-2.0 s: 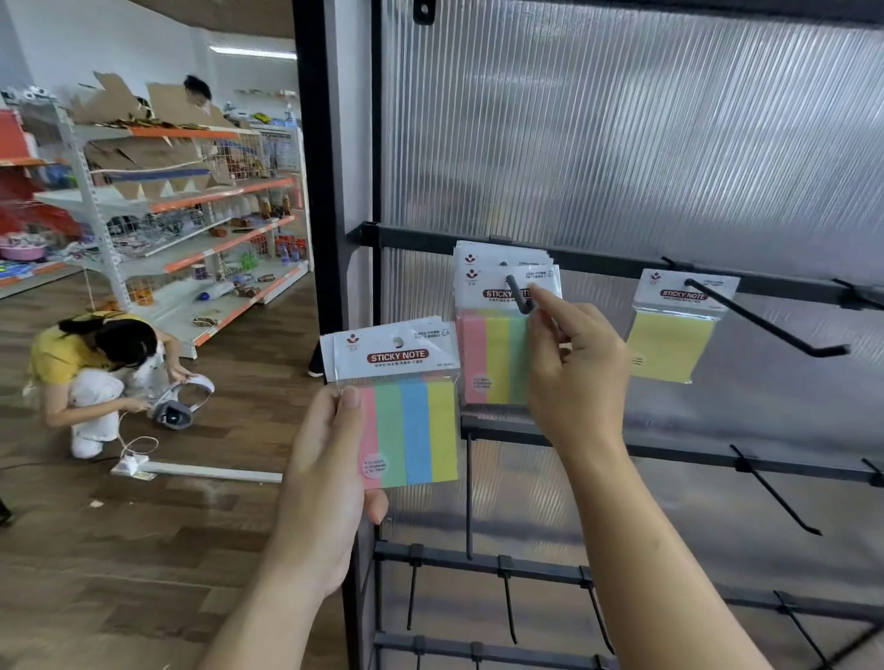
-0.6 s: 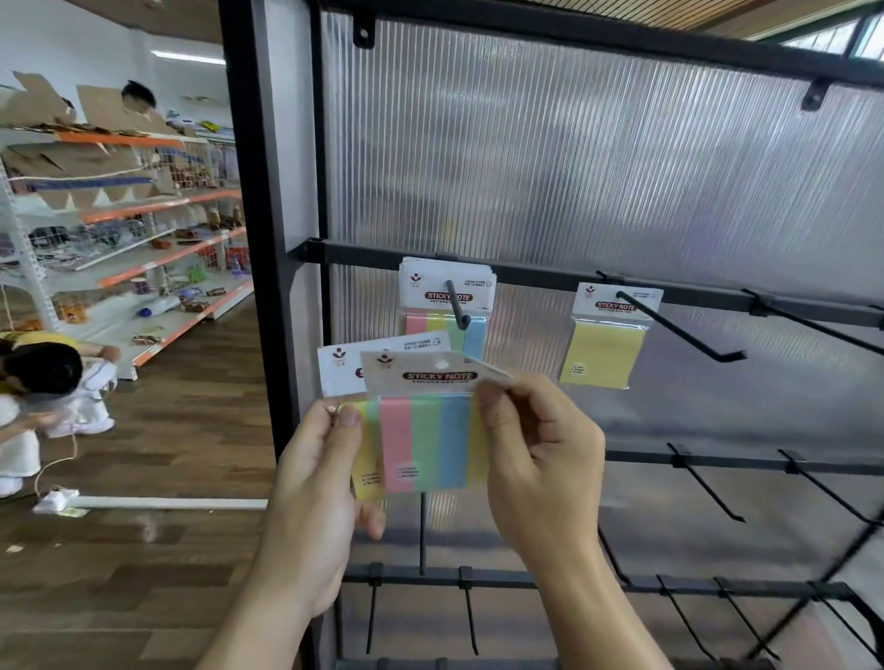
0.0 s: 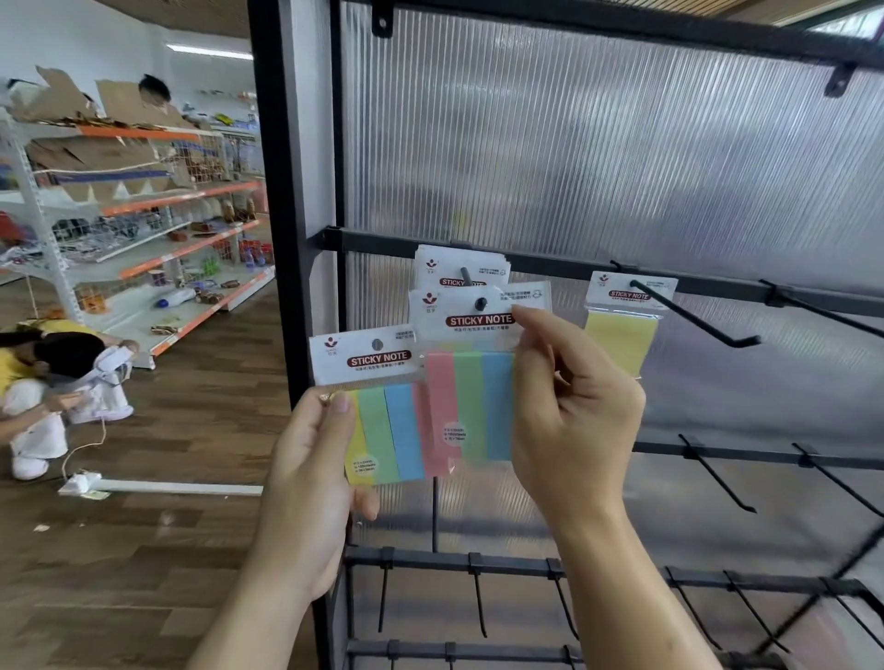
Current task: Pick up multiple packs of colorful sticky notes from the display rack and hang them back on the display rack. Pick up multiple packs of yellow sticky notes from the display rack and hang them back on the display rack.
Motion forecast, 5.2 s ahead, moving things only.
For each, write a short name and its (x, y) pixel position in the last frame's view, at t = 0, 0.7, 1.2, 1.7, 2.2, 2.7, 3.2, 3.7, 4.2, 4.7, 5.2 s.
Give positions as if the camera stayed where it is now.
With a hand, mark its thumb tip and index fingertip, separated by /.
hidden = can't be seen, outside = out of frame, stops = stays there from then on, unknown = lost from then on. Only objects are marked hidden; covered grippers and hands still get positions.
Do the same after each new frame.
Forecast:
multicolor sticky note pack: (478, 376) (453, 326) (465, 281) (465, 281) (465, 281) hidden hidden hidden hidden hidden hidden
multicolor sticky note pack: (376, 407) (367, 406) (417, 403) (466, 377) (455, 364) (451, 336) (453, 326) (453, 326) hidden hidden hidden
left hand: (349, 396)/(382, 391) (326, 396)/(359, 381) (377, 387)/(413, 375) (430, 361)/(470, 355) (426, 332)/(455, 349) (434, 308)/(430, 339) (434, 457)/(399, 412) outside/(235, 619) unknown
right hand: (538, 344)/(511, 308) (489, 334)/(488, 280) (467, 347)/(473, 323) (544, 341)/(518, 310) (507, 331)/(494, 296) (492, 304)/(494, 272) (480, 443)/(494, 385) (316, 640)/(328, 567) outside unknown

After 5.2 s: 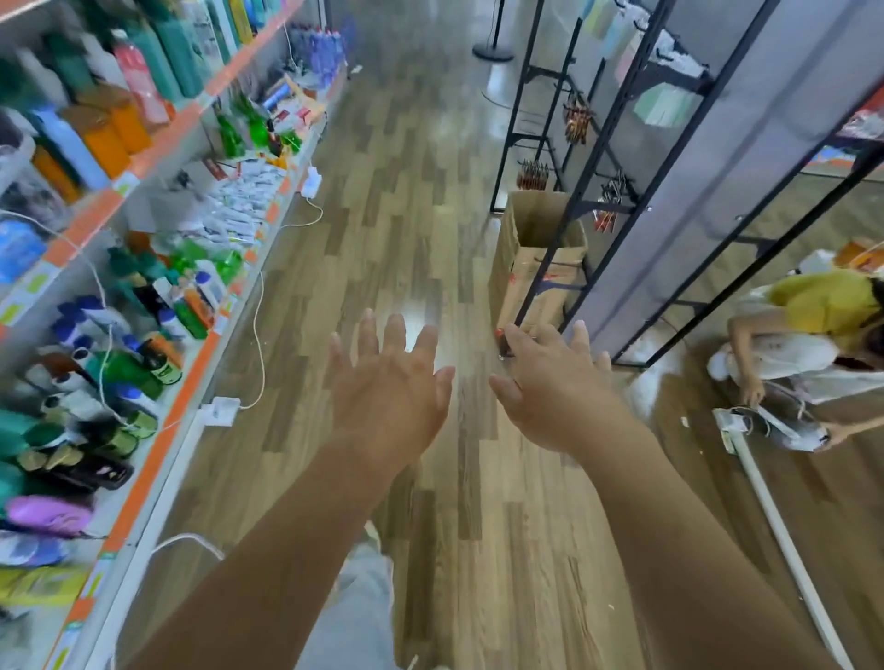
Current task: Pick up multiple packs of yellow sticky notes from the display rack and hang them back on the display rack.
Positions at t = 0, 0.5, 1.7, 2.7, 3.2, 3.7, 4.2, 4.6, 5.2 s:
left hand: (448, 358)/(430, 315) (467, 143)/(463, 119) outside outside outside outside outside outside outside
right hand: (492, 368)/(508, 321) (494, 151)/(513, 132) outside outside outside outside outside outside outside

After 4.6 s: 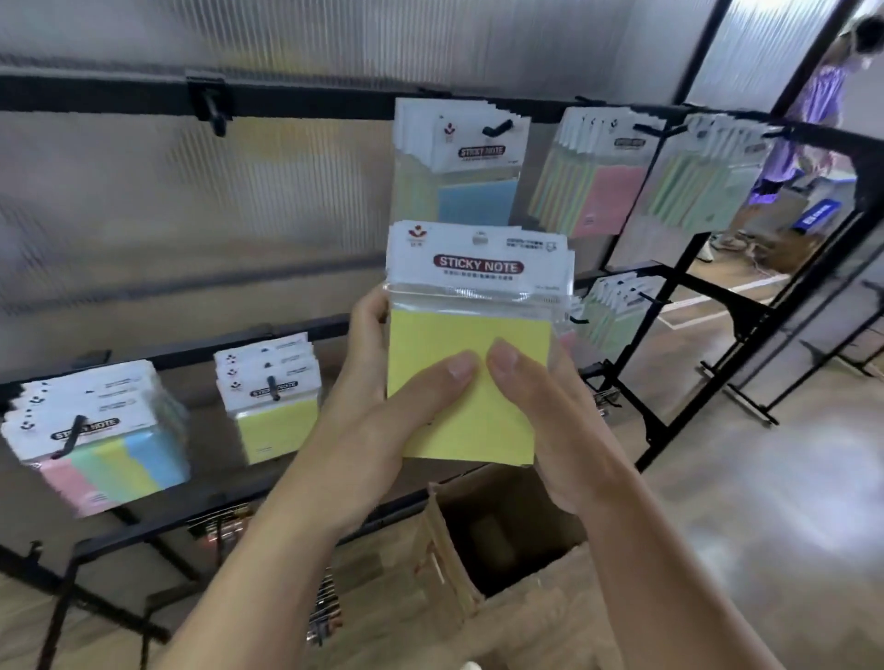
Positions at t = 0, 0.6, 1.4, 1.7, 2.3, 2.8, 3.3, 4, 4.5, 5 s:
yellow sticky note pack: (470, 348) (844, 386) outside outside outside outside outside outside outside outside
left hand: (460, 370)/(432, 286) (835, 391)/(779, 337) outside outside outside outside outside outside outside outside
right hand: (478, 365)/(459, 311) outside/(849, 351) outside outside outside outside outside outside outside outside

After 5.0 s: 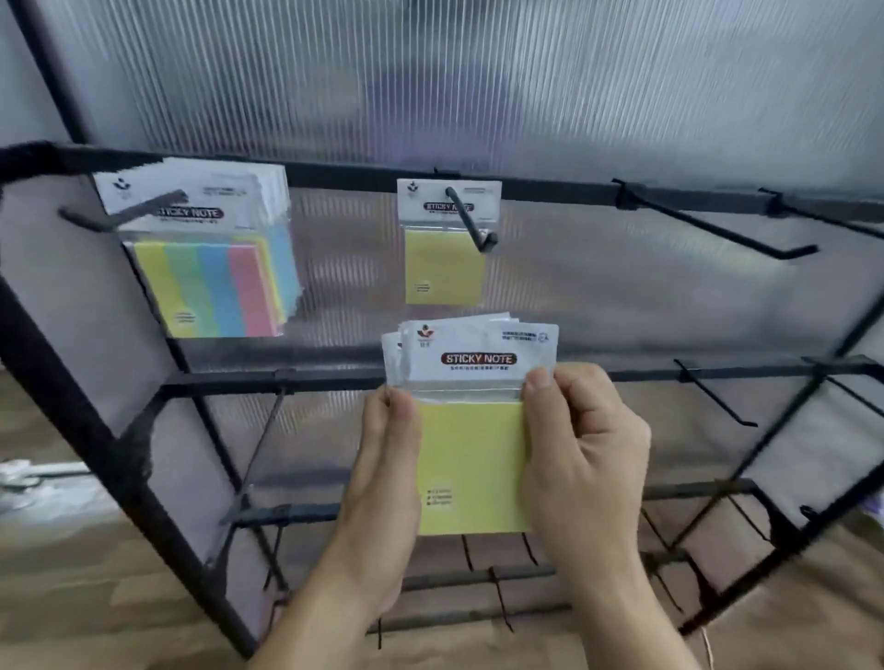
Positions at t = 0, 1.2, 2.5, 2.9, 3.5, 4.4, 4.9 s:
yellow sticky note pack: (474, 428) (503, 327) (441, 247) (439, 179) (439, 179) (439, 179) hidden
yellow sticky note pack: hidden (378, 417) (334, 412) (376, 384) (435, 353) (455, 280) (447, 248)
left hand: (412, 384)/(459, 386) (322, 372)/(337, 336) (279, 381)/(290, 365) (329, 349)/(355, 324) (288, 345)/(335, 311) (237, 351)/(289, 325) (259, 345)/(309, 322)
right hand: (537, 366)/(513, 398) (567, 273)/(544, 256) (485, 240)/(473, 196) (412, 331)/(412, 317) (494, 286)/(543, 257) (509, 245)/(483, 218) (494, 249)/(479, 223)

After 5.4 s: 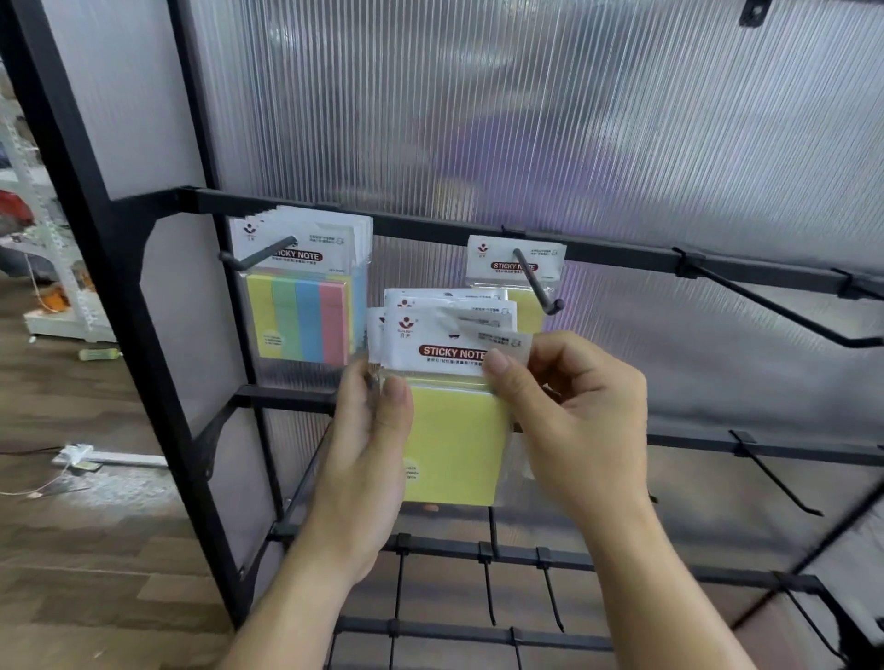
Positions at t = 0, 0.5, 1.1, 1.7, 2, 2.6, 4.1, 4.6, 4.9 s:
yellow sticky note pack: (449, 407) (506, 399) (565, 392) (532, 369) (509, 319) (516, 261) (516, 261) (516, 261) hidden
yellow sticky note pack: hidden (405, 396) (431, 393) (410, 395) (396, 392) (417, 378) (538, 386) (515, 324) (506, 309)
yellow sticky note pack: hidden hidden hidden hidden hidden hidden (410, 377) (392, 378) (390, 375)
left hand: (393, 369)/(407, 338) (385, 378)/(407, 350) (380, 377)/(408, 358) (357, 377)/(387, 367) (338, 374)/(372, 359) (356, 357)/(392, 343) (363, 367)/(383, 353) (341, 364)/(360, 355) (340, 361)/(359, 352)
right hand: (488, 354)/(496, 372) (553, 337)/(550, 322) (620, 322)/(622, 315) (588, 315)/(562, 295) (565, 314)/(542, 269) (548, 317)/(530, 317) (609, 344)/(585, 305) (565, 310)/(545, 271) (553, 315)/(538, 264)

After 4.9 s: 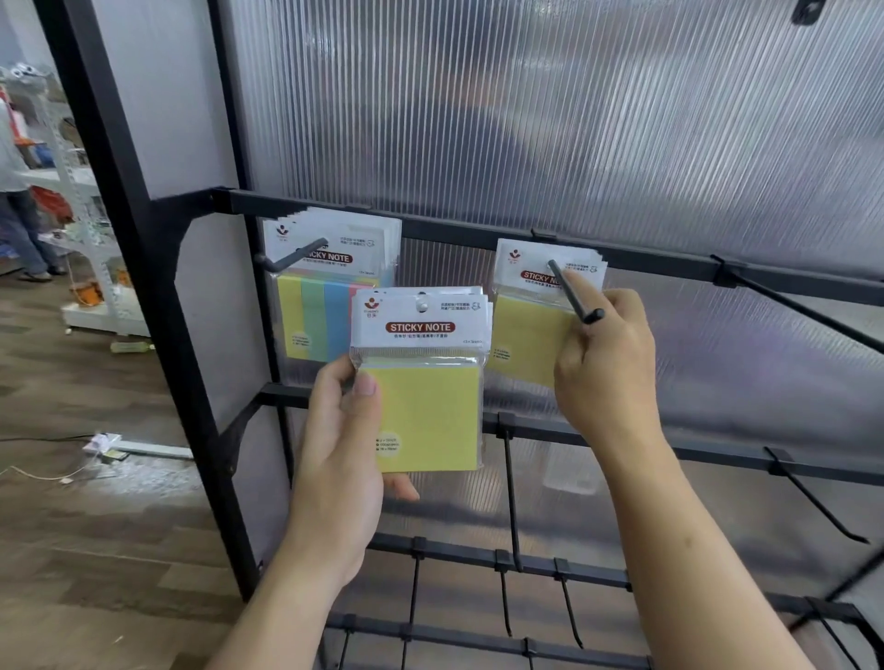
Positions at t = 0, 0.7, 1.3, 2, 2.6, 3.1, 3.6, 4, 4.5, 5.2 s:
yellow sticky note pack: (536, 315) (556, 280) (556, 280) hidden hidden hidden hidden hidden hidden hidden
yellow sticky note pack: (421, 381) (492, 387) (576, 397) (538, 330) (567, 273) (567, 273) (567, 273) (567, 273) (567, 273) hidden
yellow sticky note pack: hidden (411, 339) (433, 378) (424, 377) (471, 385) (515, 392) (584, 388) (570, 390) (565, 395) (558, 330)
yellow sticky note pack: hidden hidden hidden hidden hidden (437, 349) (453, 381) (430, 379) (421, 377) (451, 377)
left hand: (369, 365)/(386, 356) (412, 381)/(442, 362) (379, 379)/(404, 351) (370, 364)/(394, 354) (414, 376)/(440, 358) (443, 379)/(480, 378) (411, 382)/(449, 368) (371, 377)/(407, 373) (369, 363)/(397, 370) (397, 354)/(436, 368)
right hand: (584, 322)/(570, 270) (563, 347)/(554, 348) (656, 357)/(637, 320) (596, 327)/(580, 282) (539, 354)/(528, 365) (579, 358)/(559, 378) (678, 337)/(702, 319) (657, 337)/(638, 312) (646, 350)/(615, 320) (607, 331)/(588, 315)

